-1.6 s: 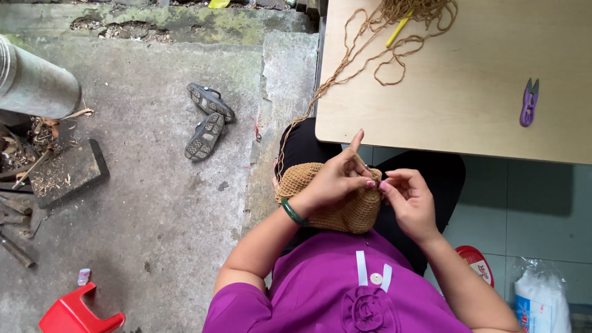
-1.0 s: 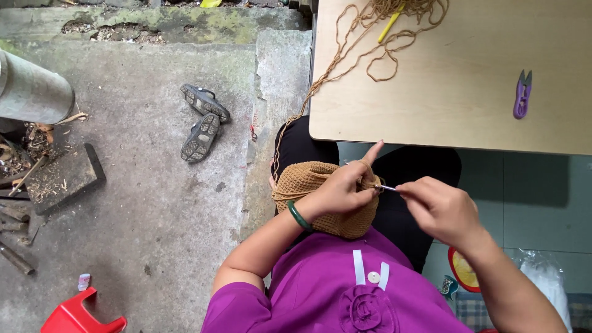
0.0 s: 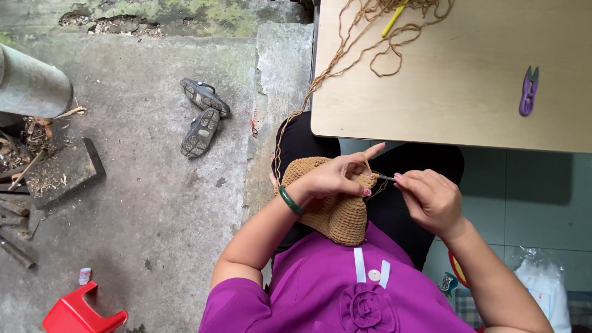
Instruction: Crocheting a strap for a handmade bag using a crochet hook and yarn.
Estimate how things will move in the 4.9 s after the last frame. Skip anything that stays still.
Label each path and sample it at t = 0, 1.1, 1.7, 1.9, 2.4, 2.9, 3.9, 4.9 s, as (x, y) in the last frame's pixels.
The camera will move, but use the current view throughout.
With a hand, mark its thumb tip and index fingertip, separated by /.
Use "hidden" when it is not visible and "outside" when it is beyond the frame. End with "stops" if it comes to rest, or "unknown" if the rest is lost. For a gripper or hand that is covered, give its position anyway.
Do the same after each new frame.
pink-handled crochet hook: (401, 181) (390, 192) (403, 192) (390, 188) (396, 186) (408, 191) (401, 198) (411, 189)
left hand: (369, 192)/(382, 147) (373, 197)/(379, 182) (373, 188)/(383, 149) (377, 188)/(373, 145) (376, 194)/(365, 140) (376, 190)/(377, 138) (376, 197)/(396, 149) (363, 197)/(375, 191)
right hand: (397, 182)/(394, 180) (403, 192)/(383, 185) (400, 195)/(381, 182) (385, 186)/(381, 175) (387, 187)/(387, 179) (411, 193)/(402, 191) (397, 199)/(384, 181) (418, 189)/(409, 187)

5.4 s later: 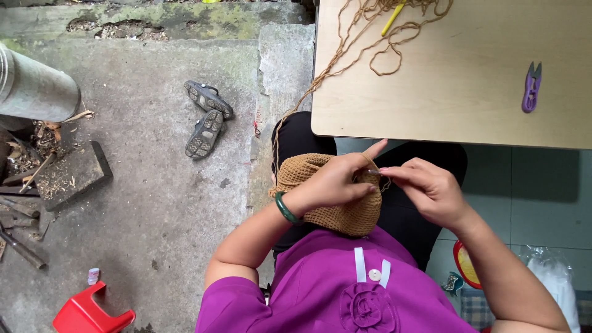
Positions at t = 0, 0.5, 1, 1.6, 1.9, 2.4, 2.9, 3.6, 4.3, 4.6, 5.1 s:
tan crocheted bag: (331, 198) (327, 195) (326, 189) (335, 198) (336, 199) (339, 201) (338, 202) (340, 200) (338, 186) (334, 179) (344, 194)
pink-handled crochet hook: (394, 174) (403, 185) (387, 185) (400, 181) (401, 187) (388, 182) (406, 179) (395, 173) (409, 188) (394, 178) (387, 178)
left hand: (377, 191)/(382, 172) (373, 192)/(390, 147) (375, 182)/(372, 137) (368, 182)/(377, 161) (367, 187)/(382, 172) (376, 186)/(372, 135) (367, 195)/(389, 149) (376, 190)/(391, 150) (378, 191)/(395, 151) (381, 184)/(382, 155) (373, 179)/(373, 161)
right hand: (397, 178)/(383, 170) (405, 188)/(386, 178) (384, 183)/(383, 171) (404, 186)/(393, 180) (400, 186)/(387, 171) (385, 178)/(383, 165) (410, 179)/(404, 178) (398, 176)/(383, 163) (413, 192)/(392, 182) (398, 187)/(384, 176) (384, 178)/(390, 163)

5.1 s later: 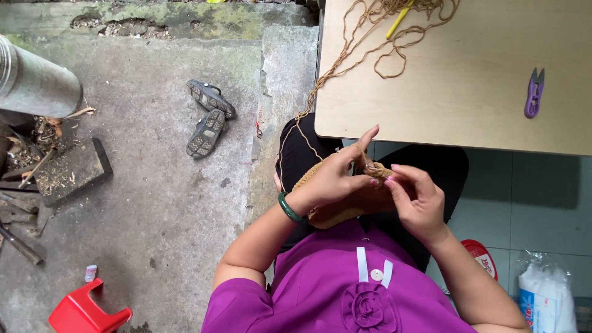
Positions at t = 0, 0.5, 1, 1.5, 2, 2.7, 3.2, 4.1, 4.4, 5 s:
tan crocheted bag: (347, 196) (353, 193) (344, 200) (342, 204) (339, 203) (335, 178) (324, 194) (328, 194) (332, 192) (336, 188)
pink-handled crochet hook: (390, 180) (410, 187) (387, 186) (399, 184) (403, 190) (379, 182) (376, 166) (397, 180) (384, 183) (389, 187)
left hand: (377, 182)/(377, 163) (372, 184)/(369, 183) (378, 186)/(379, 125) (373, 195)/(377, 134) (361, 197)/(398, 152) (363, 185)/(370, 134) (362, 174)/(365, 136) (362, 169)/(372, 135) (354, 170)/(361, 142) (358, 174)/(361, 144)
right hand: (387, 181)/(394, 166) (422, 189)/(406, 183) (389, 185)/(381, 163) (393, 186)/(389, 177) (411, 191)/(398, 186) (374, 187)/(366, 167) (378, 173)/(369, 166) (397, 183)/(373, 169) (386, 188)/(365, 173) (387, 188)/(368, 175)

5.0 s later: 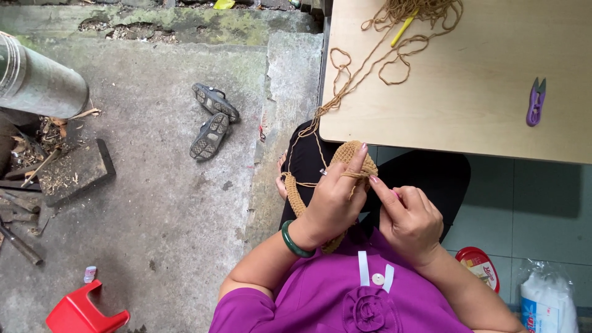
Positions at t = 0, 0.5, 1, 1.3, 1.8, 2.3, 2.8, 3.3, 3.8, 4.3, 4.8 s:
tan crocheted bag: (340, 192) (343, 192) (340, 204) (342, 204) (367, 205) (347, 206) (335, 198) stops
pink-handled crochet hook: (392, 192) (377, 188) (393, 183) (410, 188) (409, 193) (393, 185) (372, 157) (370, 149) (386, 150) (388, 156) (393, 164)
left hand: (362, 178)/(366, 149) (366, 185)/(366, 168) (365, 183)/(352, 122) (370, 182)/(371, 125) (396, 196)/(397, 136) (371, 163)/(380, 124) (341, 164)/(343, 131) (336, 155)/(347, 154) (362, 159)/(365, 129) (365, 166)/(368, 126) (368, 177)/(377, 133)
right hand: (390, 193)/(371, 180) (379, 190)/(382, 178) (398, 183)/(385, 181) (413, 192)/(397, 187) (415, 194)/(410, 189) (391, 184)/(374, 169) (371, 161)/(357, 146) (375, 153)/(358, 138) (383, 151)/(374, 136) (387, 160)/(383, 152) (394, 167)/(389, 164)

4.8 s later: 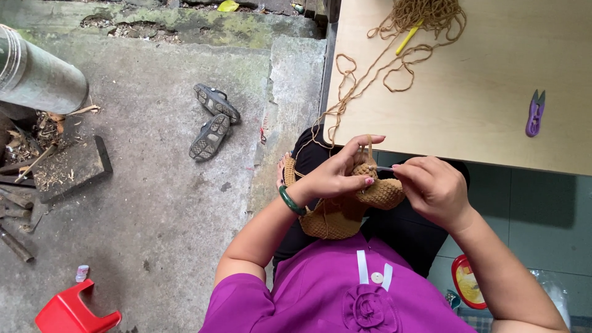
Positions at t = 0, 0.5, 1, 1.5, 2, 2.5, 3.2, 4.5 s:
tan crocheted bag: (342, 203) (340, 204) (343, 204) (339, 208) (342, 206) (343, 206) (339, 208) (554, 136)
pink-handled crochet hook: (398, 169) (399, 180) (403, 191) (382, 175) (390, 163) (388, 176) (374, 190) outside
left hand: (373, 181)/(383, 139) (362, 186)/(388, 156) (367, 193)/(390, 171) (377, 182)/(377, 147) (376, 188)/(373, 164) (363, 156)/(376, 152) (368, 159)/(373, 155) outside
right hand: (399, 173)/(394, 169) (401, 181)/(396, 179) (404, 188)/(395, 187) (380, 173)/(375, 162) (391, 163)/(383, 158) (368, 187)/(364, 169) (358, 195)/(362, 196) outside

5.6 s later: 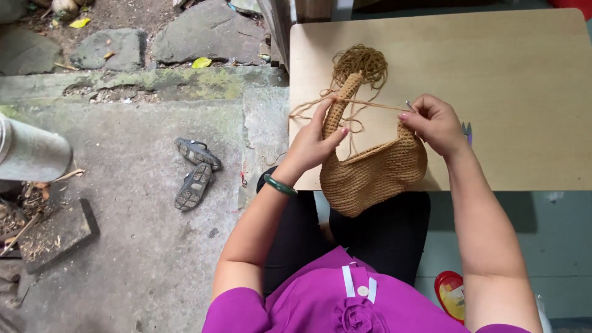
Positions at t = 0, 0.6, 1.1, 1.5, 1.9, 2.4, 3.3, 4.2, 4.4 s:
tan crocheted bag: (374, 172) (367, 171) (364, 169) (362, 172) (358, 175) (354, 178) (352, 182) (375, 159) (387, 145)
pink-handled crochet hook: (414, 113) (396, 107) (383, 114) (365, 104) (365, 96) (357, 112) (355, 116) (354, 85) (354, 78)
left hand: (346, 133)/(335, 98) (332, 127)/(343, 115) (328, 112)/(329, 96) (341, 108)/(345, 99) (345, 116)/(349, 115) (349, 108)/(349, 113) (354, 135)/(346, 140) (353, 110)/(350, 115) (359, 103)/(359, 105)
right hand: (400, 119)/(409, 119) (380, 103)/(384, 117) (381, 117)/(382, 102) (357, 113)/(356, 115) (357, 121)/(349, 114) (351, 134)/(362, 82) (351, 132)/(357, 85) (411, 139)/(427, 122) (435, 112)/(440, 102)

